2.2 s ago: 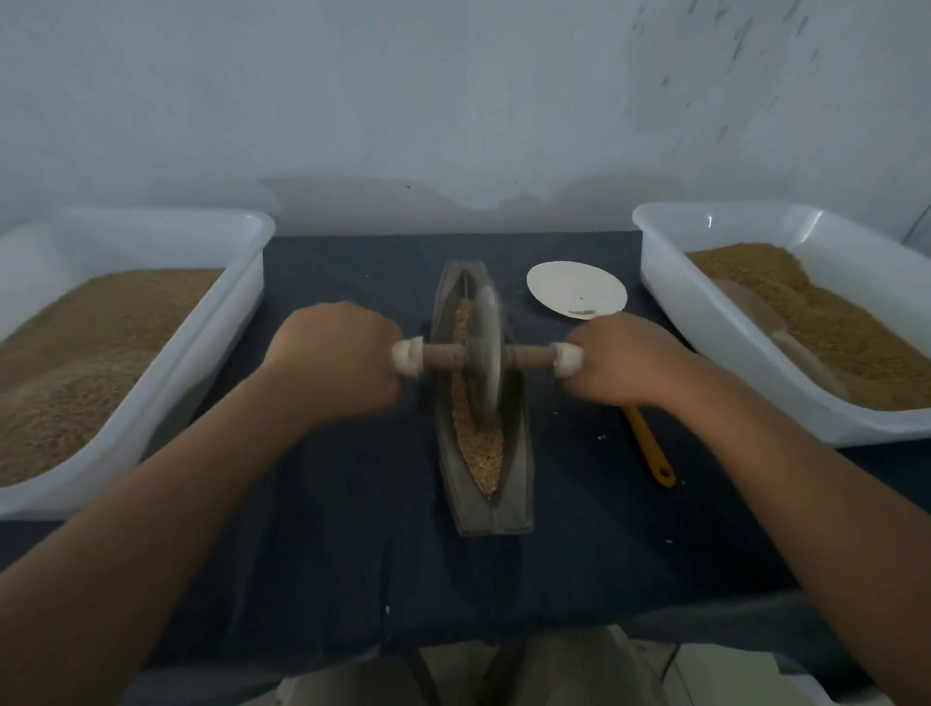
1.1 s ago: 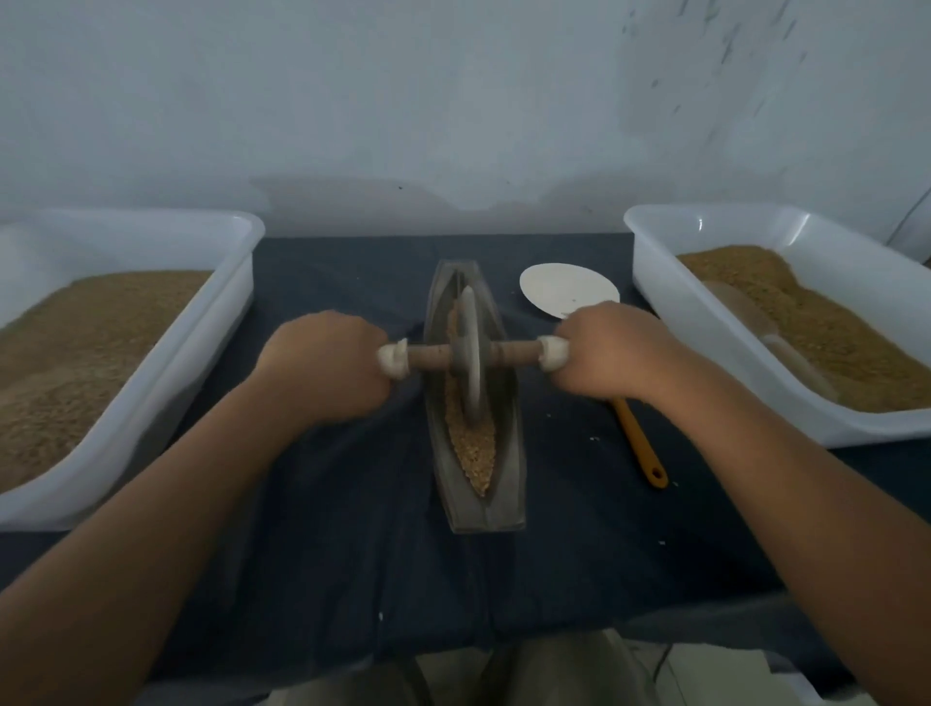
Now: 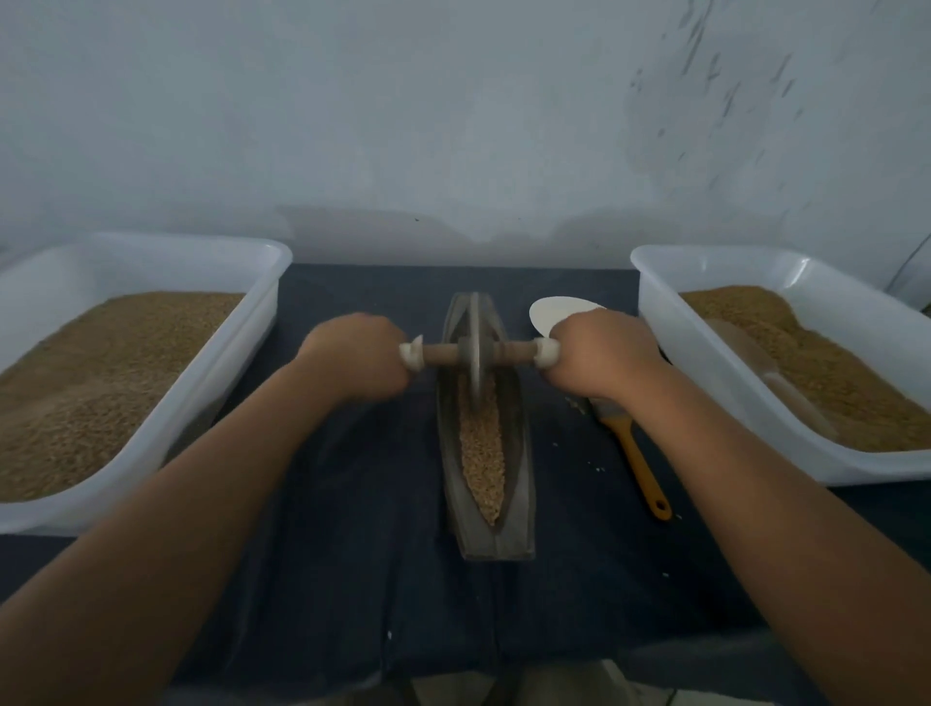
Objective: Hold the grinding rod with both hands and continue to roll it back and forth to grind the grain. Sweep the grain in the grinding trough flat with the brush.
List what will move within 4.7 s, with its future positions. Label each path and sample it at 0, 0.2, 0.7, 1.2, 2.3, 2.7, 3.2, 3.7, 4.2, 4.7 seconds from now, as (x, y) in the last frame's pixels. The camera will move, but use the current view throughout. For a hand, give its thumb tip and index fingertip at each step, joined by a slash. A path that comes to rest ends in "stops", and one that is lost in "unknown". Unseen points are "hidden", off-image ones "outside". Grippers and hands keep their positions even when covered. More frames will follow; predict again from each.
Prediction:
metal grinding wheel with wooden rod handle: (476, 352) (485, 427) (485, 399) (474, 359) (471, 345) (472, 399) (466, 398) (448, 350) (421, 333) (420, 334)
orange-handled brush: (624, 435) (624, 435) (624, 435) (624, 435) (624, 435) (624, 435) (617, 434) (605, 383) (497, 342) (507, 361)
left hand: (410, 368)/(386, 374) (383, 451)/(358, 451) (395, 415)/(369, 418) (403, 379)/(378, 390) (412, 354)/(387, 362) (395, 425)/(375, 429) (401, 429)/(407, 426) (401, 426)/(385, 430) (385, 412)/(371, 416) (386, 414)/(377, 416)
right hand: (553, 357)/(571, 358) (576, 443)/(573, 436) (556, 408)/(587, 413) (542, 359)/(574, 363) (538, 337)/(569, 346) (554, 404)/(578, 400) (620, 426)/(638, 412) (600, 399)/(583, 382) (498, 332)/(508, 347) (511, 335)/(518, 355)

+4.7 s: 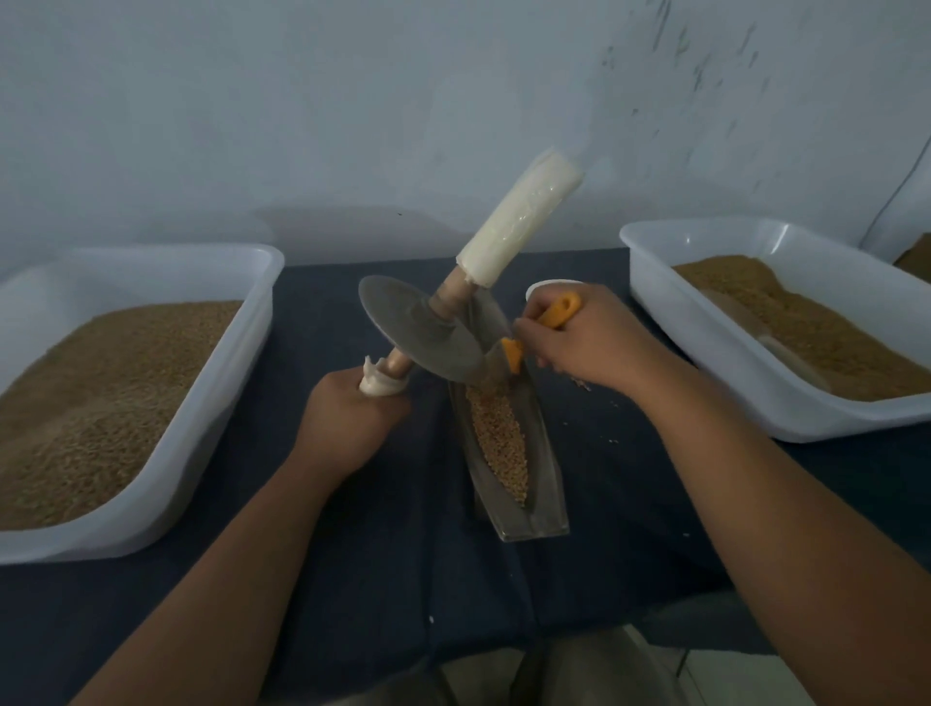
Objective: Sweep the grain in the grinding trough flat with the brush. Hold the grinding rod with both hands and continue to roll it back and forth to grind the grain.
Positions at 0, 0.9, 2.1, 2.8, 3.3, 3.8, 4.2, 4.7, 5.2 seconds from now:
metal grinding wheel with wooden rod handle: (428, 325) (441, 324) (443, 327) (471, 359) (488, 388) (495, 363) (476, 328) (479, 332) (485, 351)
orange-handled brush: (524, 342) (536, 391) (596, 375) (681, 436) stops
left hand: (401, 406)/(393, 408) (407, 407)/(392, 408) (408, 407)/(397, 403) (408, 398)/(391, 423) (408, 407)/(384, 416) (416, 381)/(394, 385) (425, 344)/(389, 355) (419, 346)/(390, 354) (413, 373)/(388, 376)
right hand: (518, 318)/(527, 337) (514, 332)/(537, 377) (615, 323)/(600, 360) (672, 397)/(640, 357) (568, 389)/(591, 381) (553, 368)/(582, 372) (543, 329)/(564, 326) (545, 330)/(569, 329) (552, 359)/(575, 359)

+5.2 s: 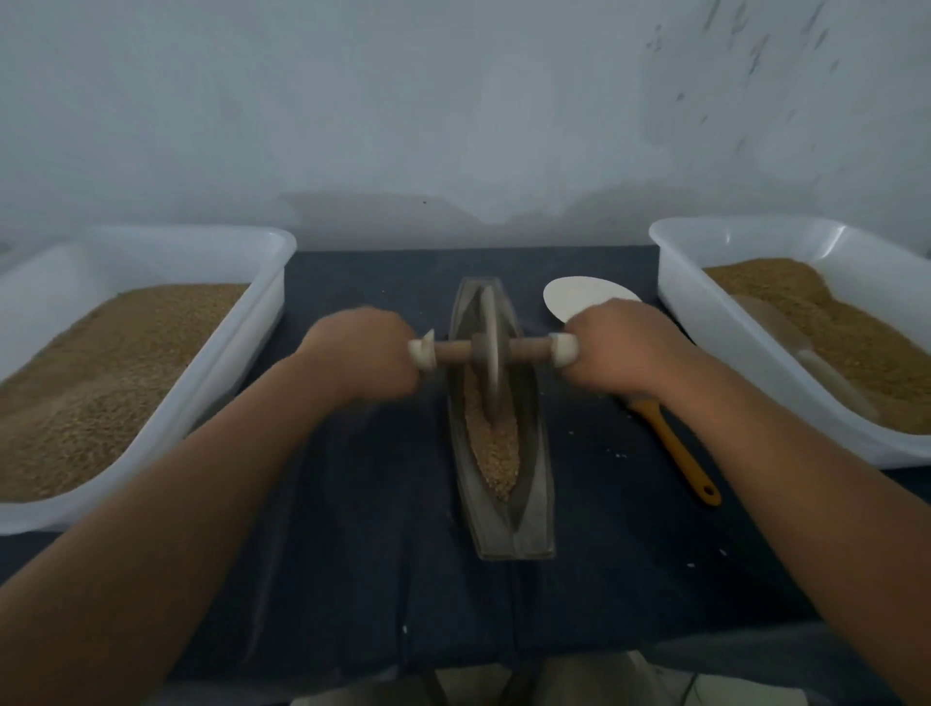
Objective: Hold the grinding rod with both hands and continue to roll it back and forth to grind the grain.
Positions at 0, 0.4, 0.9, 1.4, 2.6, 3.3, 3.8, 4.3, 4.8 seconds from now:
metal grinding wheel with wooden rod handle: (490, 351) (502, 403) (492, 385) (488, 363) (498, 392) (491, 401) (504, 399) (485, 367) (492, 344)
left hand: (414, 369)/(389, 371) (393, 424)/(371, 424) (394, 412)/(376, 419) (399, 391)/(384, 397) (403, 409)/(373, 413) (398, 419)/(364, 428) (408, 409)/(370, 412) (408, 382)/(375, 393) (419, 351)/(390, 359)
right hand: (561, 362)/(586, 364) (581, 412)/(618, 411) (573, 399)/(580, 398) (563, 367)/(592, 367) (575, 409)/(580, 406) (580, 407)/(611, 410) (585, 414)/(610, 415) (561, 365)/(596, 369) (561, 345)/(584, 350)

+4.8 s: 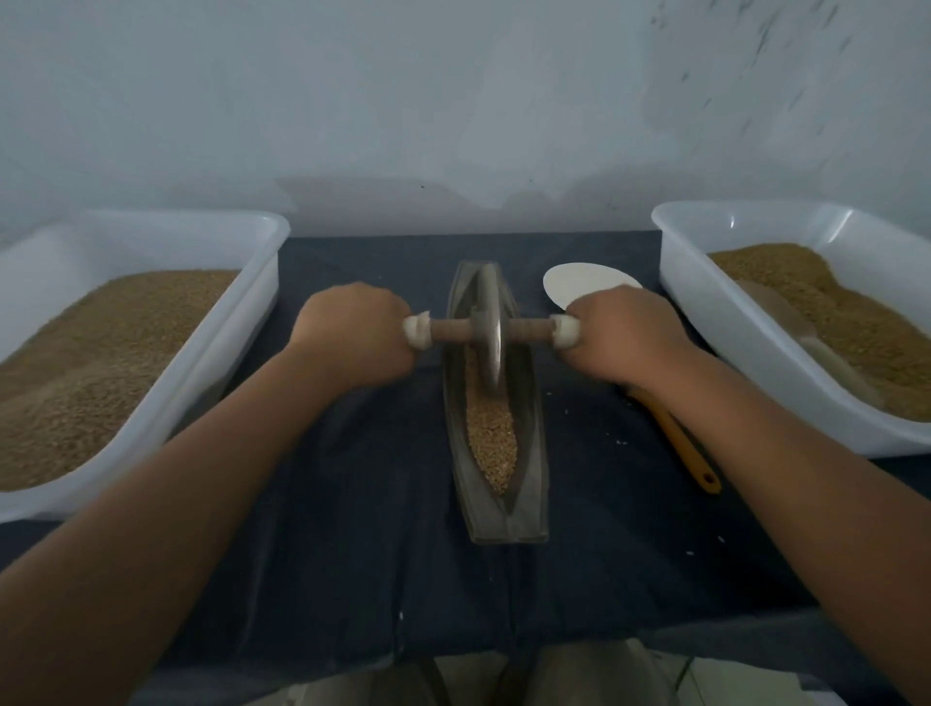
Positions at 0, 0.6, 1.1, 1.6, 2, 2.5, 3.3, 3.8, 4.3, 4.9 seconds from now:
metal grinding wheel with wooden rod handle: (490, 330) (494, 334) (492, 315) (494, 308) (492, 376) (488, 352) (497, 385) (493, 399) (495, 375) (494, 373)
left hand: (415, 337)/(386, 345) (416, 340)/(385, 344) (433, 320)/(392, 330) (420, 313)/(392, 316) (397, 402)/(368, 406) (404, 376)/(378, 383) (408, 394)/(371, 403) (403, 398)/(363, 425) (406, 376)/(372, 389) (406, 379)/(375, 393)
right hand: (561, 332)/(585, 336) (561, 342)/(584, 347) (560, 319)/(586, 324) (559, 316)/(585, 327) (584, 398)/(605, 395) (574, 367)/(598, 369) (584, 402)/(613, 403) (576, 395)/(625, 398) (567, 362)/(616, 382) (565, 351)/(610, 375)

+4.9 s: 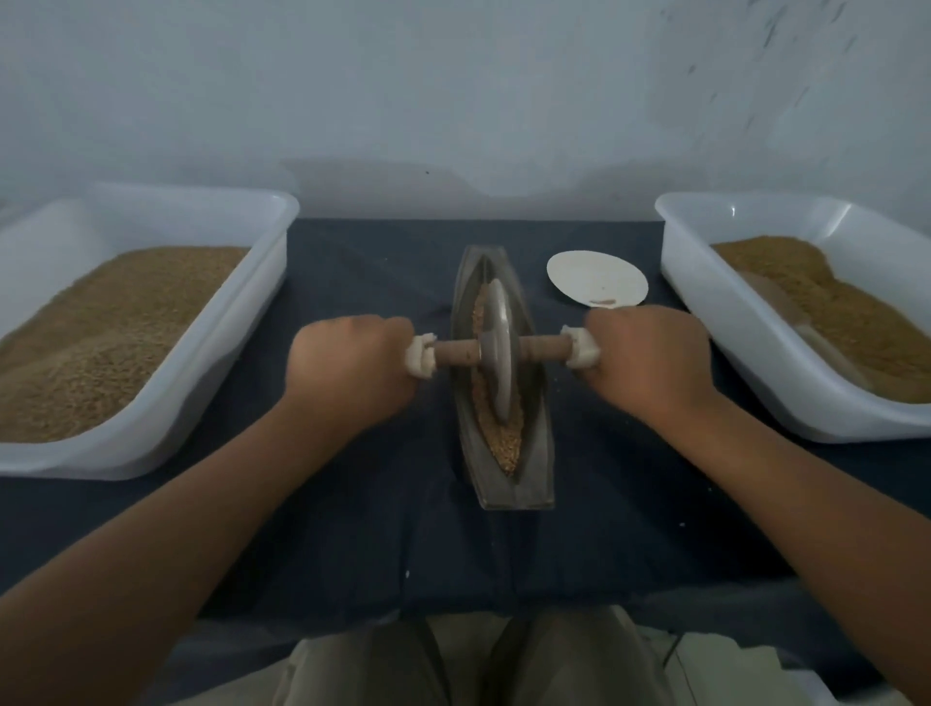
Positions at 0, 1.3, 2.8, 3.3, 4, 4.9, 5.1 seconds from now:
metal grinding wheel with wooden rod handle: (499, 351) (499, 359) (499, 291) (505, 338) (501, 327) (498, 298) (503, 341)
left hand: (413, 355)/(384, 366) (414, 363)/(378, 382) (429, 296)/(400, 304) (419, 344)/(389, 349) (417, 339)/(389, 347) (427, 303)/(402, 310) (414, 355)/(387, 365)
right hand: (569, 331)/(611, 356) (576, 345)/(622, 360) (565, 296)/(593, 309) (575, 350)/(604, 360) (573, 340)/(597, 349) (564, 299)/(584, 300) (571, 345)/(602, 358)

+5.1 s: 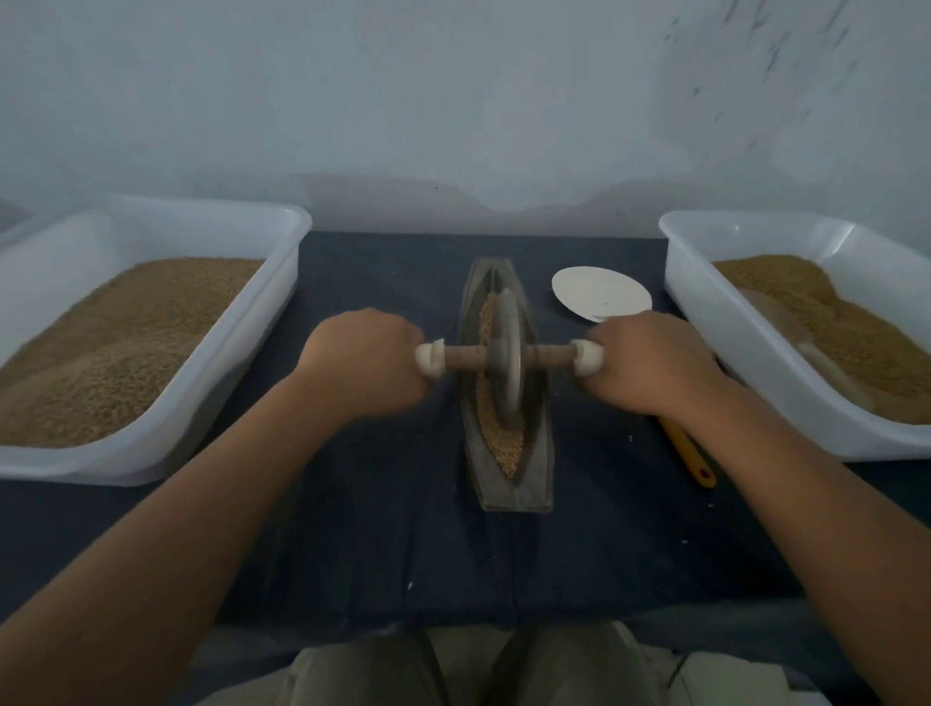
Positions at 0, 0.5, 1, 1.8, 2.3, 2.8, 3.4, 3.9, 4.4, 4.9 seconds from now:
metal grinding wheel with wooden rod handle: (508, 357) (505, 303) (501, 314) (503, 306) (501, 317) (507, 362) (501, 361) (499, 368) (502, 324) (498, 331)
left hand: (420, 369)/(394, 378) (440, 304)/(408, 314) (433, 323)/(406, 328) (439, 313)/(409, 319) (429, 323)/(405, 330) (423, 371)/(393, 377) (423, 368)/(392, 383) (415, 388)/(387, 398) (427, 329)/(406, 336) (423, 339)/(400, 348)
right hand: (575, 361)/(605, 374) (577, 313)/(594, 320) (573, 321)/(596, 324) (575, 315)/(592, 312) (575, 326)/(596, 332) (585, 379)/(606, 383) (584, 376)/(611, 378) (576, 368)/(609, 376) (569, 326)/(595, 334) (571, 331)/(600, 341)

